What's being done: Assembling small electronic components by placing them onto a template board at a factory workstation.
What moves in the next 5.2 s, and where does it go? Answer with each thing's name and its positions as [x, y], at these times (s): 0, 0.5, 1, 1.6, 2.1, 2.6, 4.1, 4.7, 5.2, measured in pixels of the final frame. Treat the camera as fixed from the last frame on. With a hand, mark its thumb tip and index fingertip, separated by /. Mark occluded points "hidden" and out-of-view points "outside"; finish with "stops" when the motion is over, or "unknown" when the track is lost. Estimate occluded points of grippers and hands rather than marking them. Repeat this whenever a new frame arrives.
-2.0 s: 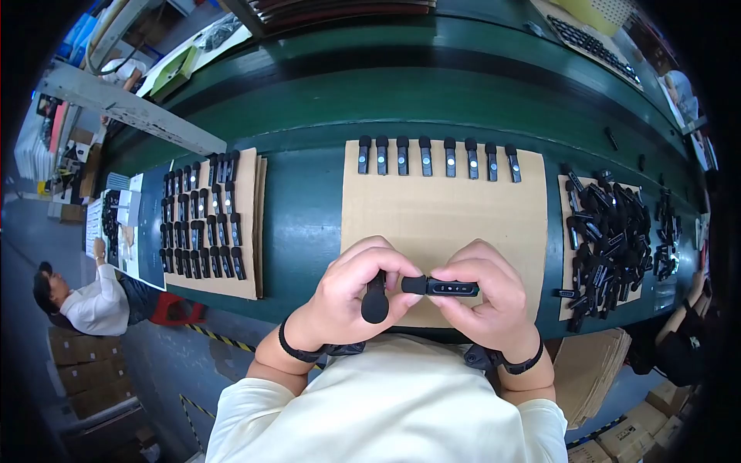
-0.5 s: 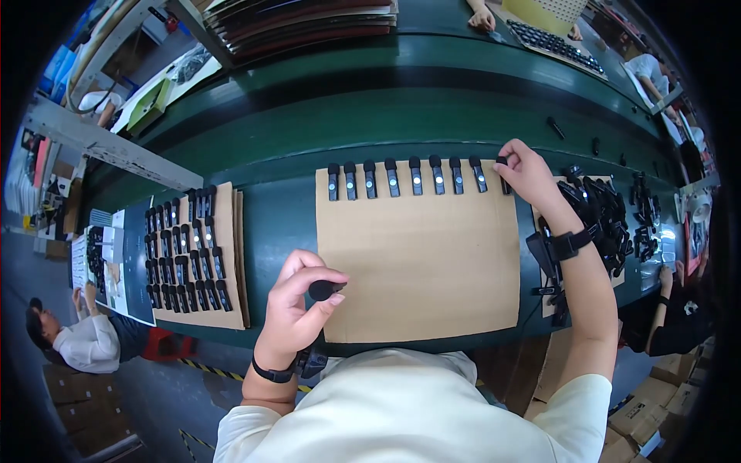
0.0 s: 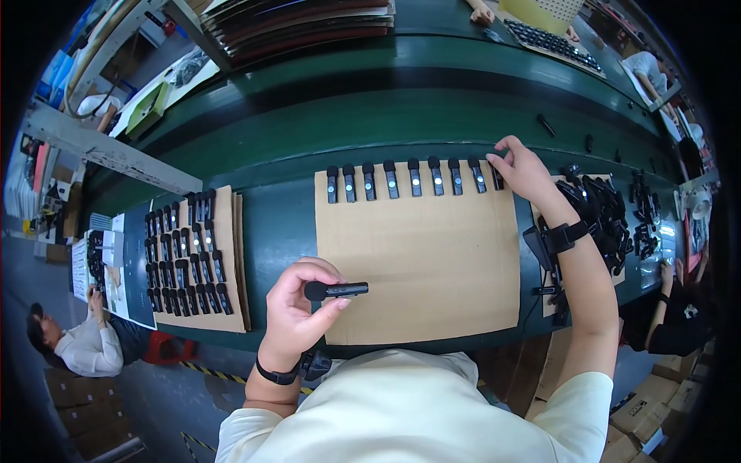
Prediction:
small black clip-on microphone: [337, 289] [383, 303] [396, 308] [400, 306] [337, 265] [334, 231] stops
small black clip-on microphone: [545, 124] [545, 124] [545, 124] [545, 124] [545, 124] [545, 124] [461, 115] [512, 124] [546, 139]
small black clip-on microphone: [588, 144] [588, 144] [588, 144] [588, 144] [588, 144] [588, 144] hidden hidden [521, 131]
left hand: [348, 300]/[333, 280] [395, 319]/[385, 295] [393, 317]/[392, 292] [394, 321]/[382, 294] [333, 263]/[333, 242] [331, 222]/[328, 212] [279, 255]/[275, 250] [282, 249]/[280, 245] [334, 292]/[331, 283]
right hand: [494, 161]/[502, 151] [417, 316]/[409, 288] [417, 317]/[417, 292] [413, 320]/[415, 293] [433, 309]/[430, 291] [453, 303]/[454, 286] [464, 128]/[459, 123] [516, 126]/[512, 113] [520, 141]/[523, 136]

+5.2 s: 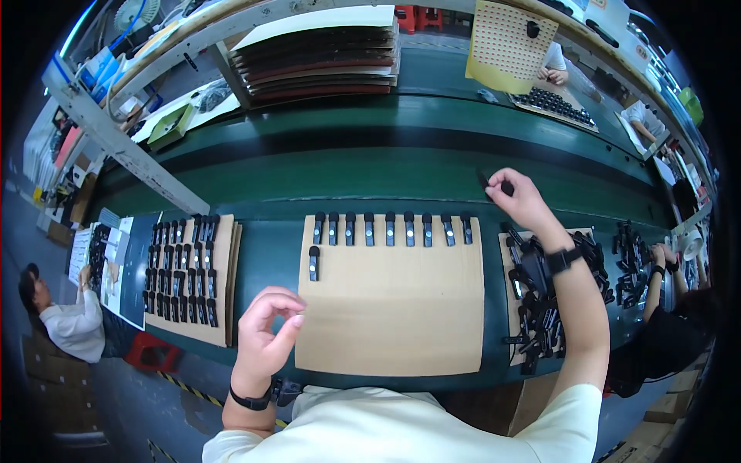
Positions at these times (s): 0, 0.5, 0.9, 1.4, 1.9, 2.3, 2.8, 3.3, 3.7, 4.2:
small black clip-on microphone: [507, 188] [473, 406] [414, 442] [375, 397] [380, 362] [369, 363] [371, 359] [376, 355] [379, 349] [376, 344]
small black clip-on microphone: [484, 182] [444, 408] [379, 429] [342, 384] [352, 357] [345, 354] [344, 351] [348, 343] [315, 322] [324, 272]
left hand: [298, 313]/[295, 304] [423, 386]/[428, 366] [376, 409]/[379, 393] [356, 380]/[359, 365] [363, 366]/[365, 349] [367, 366]/[368, 347] [364, 363]/[364, 343] [362, 357]/[361, 335] [326, 324]/[320, 305] [329, 267]/[329, 255]
right hand: [489, 192]/[493, 188] [443, 390]/[452, 362] [400, 408]/[408, 398] [378, 384]/[384, 367] [380, 365]/[385, 350] [374, 365]/[378, 346] [382, 361]/[375, 342] [383, 355]/[376, 337] [393, 353]/[384, 335] [395, 354]/[395, 344]

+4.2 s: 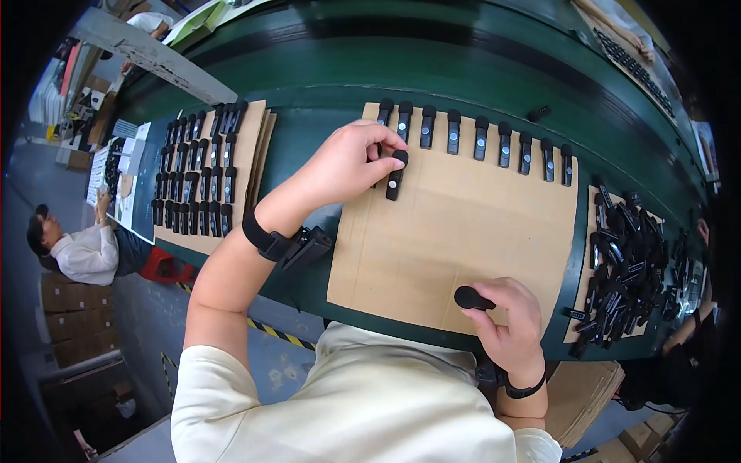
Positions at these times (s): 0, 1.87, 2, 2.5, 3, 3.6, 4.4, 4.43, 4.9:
small black clip-on microphone: [475, 299] [435, 310] [440, 307] [435, 201] [431, 180] [416, 170] stops
small black clip-on microphone: [538, 113] [538, 113] [538, 113] [538, 113] [538, 113] [415, 79] [446, 99] [453, 122] [445, 292]
left hand: [399, 170]/[401, 154] [423, 319]/[432, 299] [421, 317]/[429, 299] [346, 178]/[344, 168] [340, 149]/[340, 142] [409, 71]/[398, 69] [423, 103]/[424, 91] [426, 123]/[428, 107] [417, 308]/[425, 274]
right hand: [469, 304]/[478, 294] [446, 325]/[463, 295] [448, 320]/[465, 291] [444, 225]/[444, 203] [433, 210]/[431, 196] [477, 274]/[477, 246] [507, 312]/[520, 291] [506, 308]/[521, 285] [459, 310]/[471, 282]

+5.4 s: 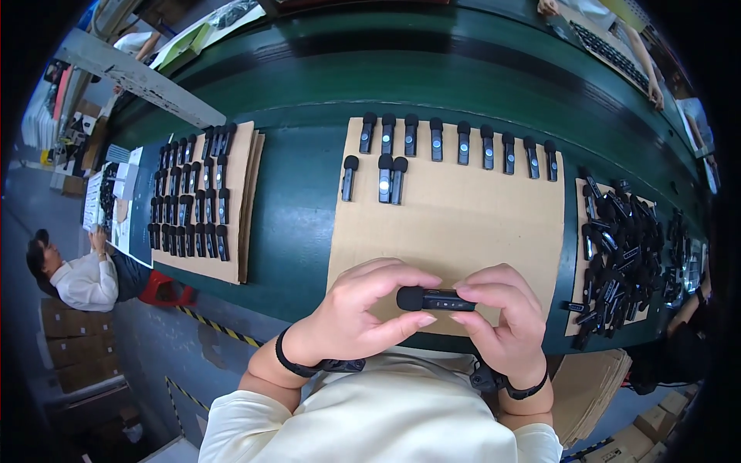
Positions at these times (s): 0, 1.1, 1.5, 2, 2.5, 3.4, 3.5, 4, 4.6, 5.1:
small black clip-on microphone: [437, 300] [431, 303] [420, 297] [438, 195] [437, 180] stops
small black clip-on microphone: hidden hidden hidden hidden hidden hidden hidden [586, 325] [591, 320] [442, 289]
small black clip-on microphone: hidden hidden hidden hidden hidden [595, 320] [601, 328] [590, 335] [598, 325] [572, 314]
left hand: [428, 317]/[430, 283] [428, 318]/[426, 283] [405, 299]/[405, 266] [336, 217]/[328, 190] [333, 205]/[327, 181] [349, 232]/[350, 224] [360, 235]/[363, 224] [401, 244]/[400, 232] [407, 262]/[406, 248] [430, 302]/[425, 274]
right hand: [449, 316]/[462, 292] [448, 312]/[463, 291] [442, 316]/[445, 304] [444, 224]/[435, 211] [441, 232]/[435, 211] [595, 318]/[600, 310] [599, 325]/[606, 319] [584, 332]/[598, 327] [586, 325]/[601, 313] [454, 300]/[465, 267]

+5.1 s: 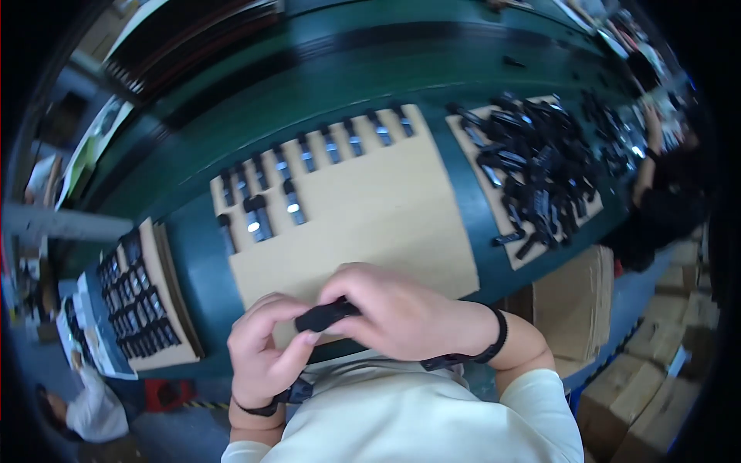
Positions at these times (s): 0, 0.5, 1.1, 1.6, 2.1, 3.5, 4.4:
small black clip-on microphone: [324, 315] [331, 314] [322, 323] [318, 328] [326, 338] [296, 214] [296, 214]
small black clip-on microphone: [498, 268] [418, 279] [412, 314] [410, 320] [411, 330] [364, 235] [344, 318]
left hand: [317, 332]/[301, 309] [306, 333]/[298, 310] [319, 336]/[301, 315] [325, 344]/[306, 318] [328, 345]/[316, 323] [236, 317]/[221, 296] [310, 352]/[290, 325]
right hand: [340, 321]/[329, 290] [363, 308]/[362, 280] [338, 335]/[338, 306] [337, 333]/[327, 313] [341, 341]/[325, 315] [349, 252]/[335, 239] [334, 340]/[327, 313]

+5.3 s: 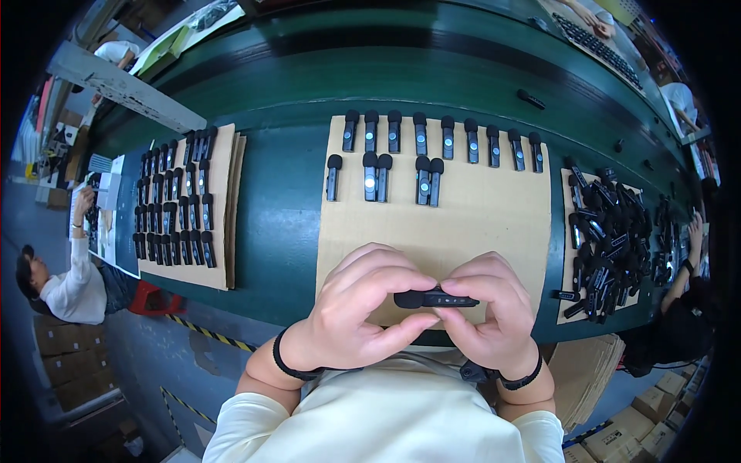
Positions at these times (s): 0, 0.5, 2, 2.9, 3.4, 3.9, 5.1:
small black clip-on microphone: [437, 299] [442, 281] [461, 186] stops
small black clip-on microphone: [531, 100] [531, 100] [473, 86] [412, 157] [434, 304] [448, 318] [469, 227]
left hand: [426, 309]/[427, 282] [413, 296]/[412, 271] [307, 230]/[305, 216] [320, 257]/[313, 238] [416, 307]/[419, 276] [425, 313]/[426, 289] [391, 285]/[391, 264]
right hand: [437, 305]/[450, 283] [444, 297]/[457, 274] [496, 93]/[496, 81] [445, 172]/[435, 148] [443, 298]/[449, 275] [443, 308]/[450, 290] [480, 251]/[479, 230]

